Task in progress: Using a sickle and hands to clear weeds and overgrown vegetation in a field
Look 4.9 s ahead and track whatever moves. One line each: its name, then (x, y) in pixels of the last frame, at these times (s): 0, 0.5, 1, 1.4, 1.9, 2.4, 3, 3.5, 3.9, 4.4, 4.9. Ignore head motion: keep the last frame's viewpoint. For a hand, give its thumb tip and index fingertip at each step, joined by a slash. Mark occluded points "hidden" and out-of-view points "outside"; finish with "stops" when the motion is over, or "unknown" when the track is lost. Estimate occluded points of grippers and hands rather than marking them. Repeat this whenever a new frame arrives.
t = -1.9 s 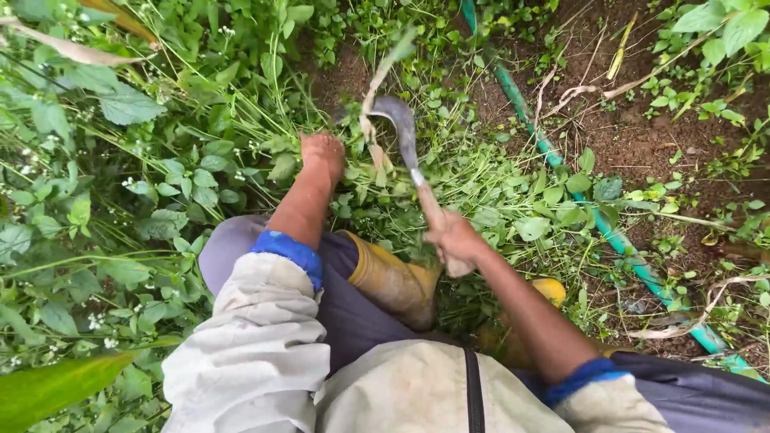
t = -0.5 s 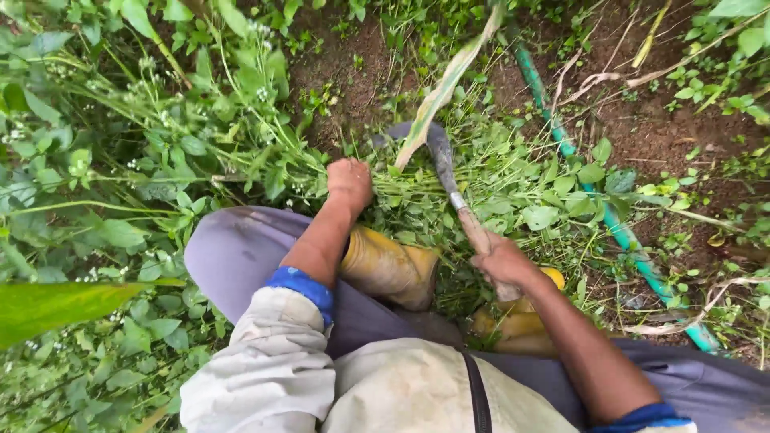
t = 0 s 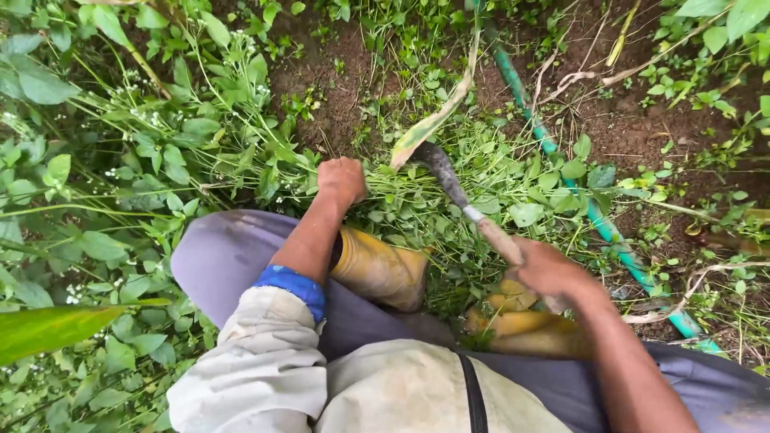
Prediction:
curved sickle with wooden handle: (469, 210) (597, 153) (581, 153) (502, 191) (491, 199) (517, 195) (492, 212) (493, 215) (550, 196) (473, 212) (471, 209)
large bunch of long leafy weeds: (319, 176) (393, 105) (380, 147) (383, 145) (379, 150) (361, 116) (353, 123) (441, 59) (431, 113) (425, 123) (415, 121)
left hand: (353, 184)/(349, 185) (430, 105)/(444, 73) (411, 152)/(415, 138) (414, 151)/(417, 139) (397, 175)/(395, 134) (404, 112)/(396, 122) (418, 115)/(413, 125) (453, 7)/(401, 18) (399, 80)/(392, 97) (405, 94)/(374, 125) (357, 73)/(359, 92)
right hand: (517, 275)/(511, 245) (589, 243)/(602, 215) (551, 220)/(574, 218) (500, 249)/(514, 241) (491, 265)/(505, 251) (505, 248)/(521, 236) (490, 274)/(500, 252) (486, 273)/(490, 274) (511, 255)/(520, 251) (471, 275)/(483, 256) (469, 275)/(479, 251)

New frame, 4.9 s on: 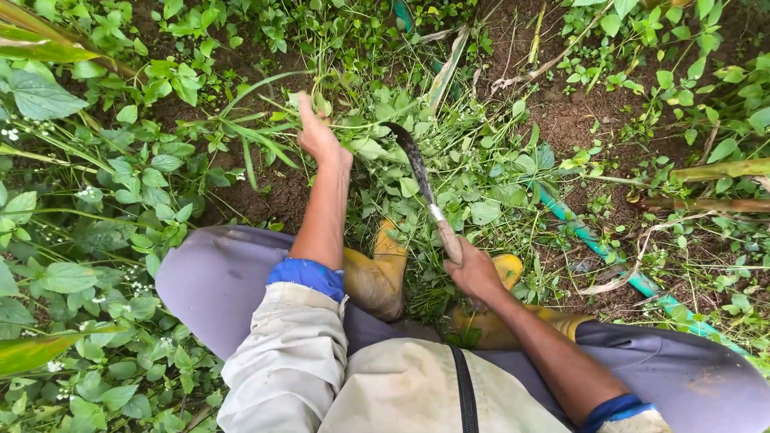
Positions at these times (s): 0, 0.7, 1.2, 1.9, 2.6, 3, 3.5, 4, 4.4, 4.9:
curved sickle with wooden handle: (433, 208) (430, 219) (448, 218) (488, 194) (513, 176) (503, 191) (494, 192) (492, 195) (494, 198) (497, 187)
large bunch of long leafy weeds: (367, 132) (360, 91) (388, 130) (404, 139) (392, 121) stops
left hand: (303, 95)/(310, 113) (279, 72)/(279, 60) (358, 83)/(327, 114) (391, 120)/(360, 109) (394, 134)/(389, 127) (400, 159)/(396, 153) (429, 179)/(428, 173) (426, 182)/(425, 176) (442, 177)/(438, 177) (459, 164)/(456, 166)
right hand: (441, 271)/(448, 247) (441, 277)/(446, 257) (445, 273)/(449, 272) (461, 249)/(464, 247) (474, 232)/(476, 228) (464, 227)/(465, 228) (450, 228)/(450, 233) (448, 227)/(449, 235) (452, 228)/(452, 237) (453, 223)/(455, 229)

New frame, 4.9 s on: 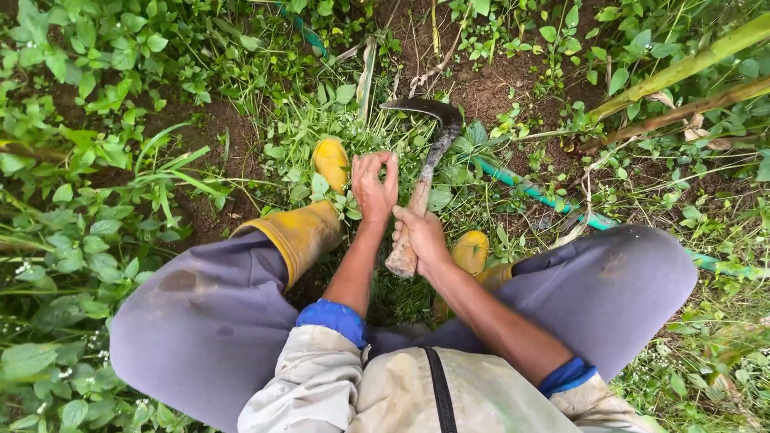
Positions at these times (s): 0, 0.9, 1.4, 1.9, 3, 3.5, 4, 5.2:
curved sickle with wooden handle: (428, 167) (516, 139) (504, 132) (503, 168) (504, 176) (500, 183) (499, 162) (485, 167)
small clump of thin green weeds: hidden hidden hidden hidden (538, 110) (538, 110) (525, 101) (481, 123)
left hand: (393, 157)/(392, 160) (504, 28)/(501, 3) (501, 42)/(506, 34) (493, 47)/(497, 42) (527, 98)/(545, 89) (518, 82)/(540, 62) (495, 94)/(496, 87) (447, 114)/(440, 125)
right hand: (399, 212)/(403, 217) (455, 166)/(459, 170) (452, 167)/(454, 170) (450, 200)/(453, 201) (452, 199)/(457, 203) (444, 207)/(451, 211) (446, 178)/(446, 184) (428, 187)/(429, 194)

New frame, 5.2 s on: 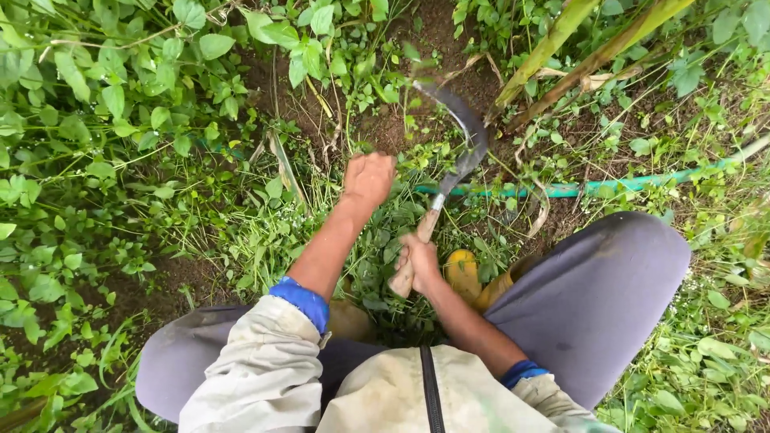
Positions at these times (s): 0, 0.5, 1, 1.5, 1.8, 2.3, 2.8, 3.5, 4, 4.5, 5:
curved sickle with wooden handle: (440, 197) (431, 206) (434, 227) (436, 210) (439, 225) (435, 208) (442, 190) (442, 178) (410, 186) (423, 194) (403, 205)
small clump of thin green weeds: (415, 160) (411, 168) (415, 164) (412, 170) (421, 167) (381, 199) (371, 221) hidden hidden hidden hidden
left hand: (380, 169)/(379, 182) (390, 191)/(391, 195) (391, 186)/(396, 185) (389, 192)/(391, 190) (401, 183)/(404, 178) (360, 209)/(359, 205) (378, 273)/(379, 267) (346, 164)/(344, 155) (336, 179)/(334, 175) (338, 216)/(334, 223) (339, 220)/(335, 226)
right hand: (398, 243)/(403, 248) (388, 247)/(392, 250) (394, 272)/(399, 276) (394, 254)/(401, 257) (397, 268)/(404, 271) (391, 256)/(395, 260) (401, 236)/(405, 238) (403, 227)/(406, 226) (385, 237)/(388, 237) (395, 246)/(399, 245) (388, 262)/(390, 260)

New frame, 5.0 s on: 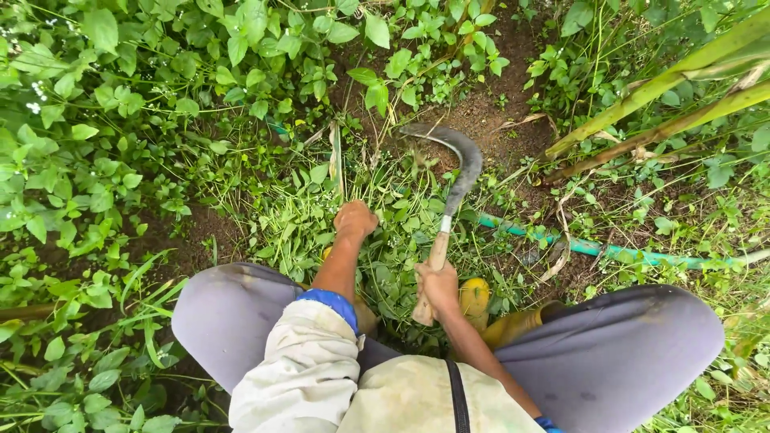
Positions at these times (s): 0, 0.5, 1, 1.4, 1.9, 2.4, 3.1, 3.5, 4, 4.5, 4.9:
curved sickle with wooden handle: (448, 218) (466, 216) (467, 210) (468, 215) (462, 219) (449, 220) (444, 224) (451, 221) (423, 240) (464, 243) (466, 245)
left hand: (374, 219)/(367, 224) (377, 219)/(371, 222) (375, 216)/(374, 217) (374, 215)/(372, 215) (373, 216)/(374, 215) (371, 215)/(376, 216) (369, 218)/(375, 220) (369, 219)/(374, 219) (374, 216)/(375, 212) (375, 222)/(376, 217) (386, 218)/(385, 213)
right hand: (419, 266)/(421, 266) (427, 259)/(429, 259) (428, 253)/(430, 253) (432, 264)/(436, 261) (435, 274)/(440, 272) (427, 275)/(430, 271) (426, 275)/(427, 274) (427, 271)/(428, 270) (412, 292)/(413, 290) (422, 286)/(427, 285) (424, 288)/(430, 289)

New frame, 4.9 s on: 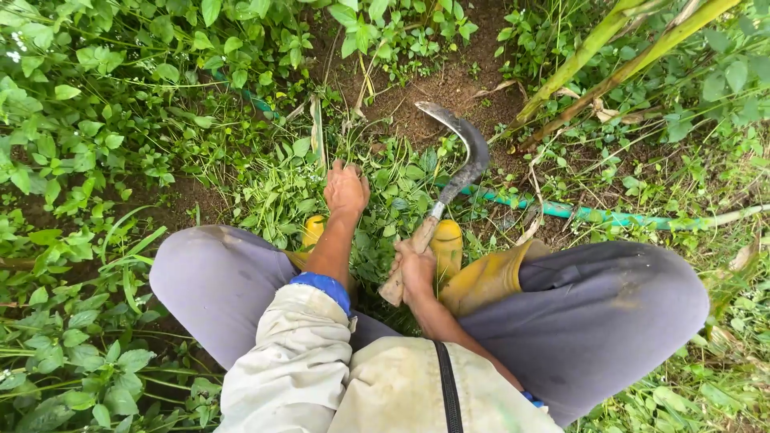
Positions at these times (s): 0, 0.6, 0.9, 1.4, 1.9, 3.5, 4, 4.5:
curved sickle with wooden handle: (439, 206) (481, 162) (478, 105) (480, 64) (470, 88) (484, 97) stops
small tuft of weed seedlings: hidden hidden hidden hidden hidden (438, 62) (427, 66) (396, 108)
left hand: (361, 179)/(360, 175) (393, 91)/(387, 73) (369, 68)/(366, 46) (322, 84)/(319, 75) (344, 92)/(342, 83) (363, 73)/(377, 62) (373, 64)/(378, 31) (370, 68)/(374, 38)
right hand: (396, 244)/(402, 245) (445, 208)/(452, 207) (445, 162)/(468, 150) (441, 116)/(464, 103) (416, 125)/(430, 124) (452, 77)/(455, 84) (438, 73)/(441, 63) (401, 104)/(411, 112)

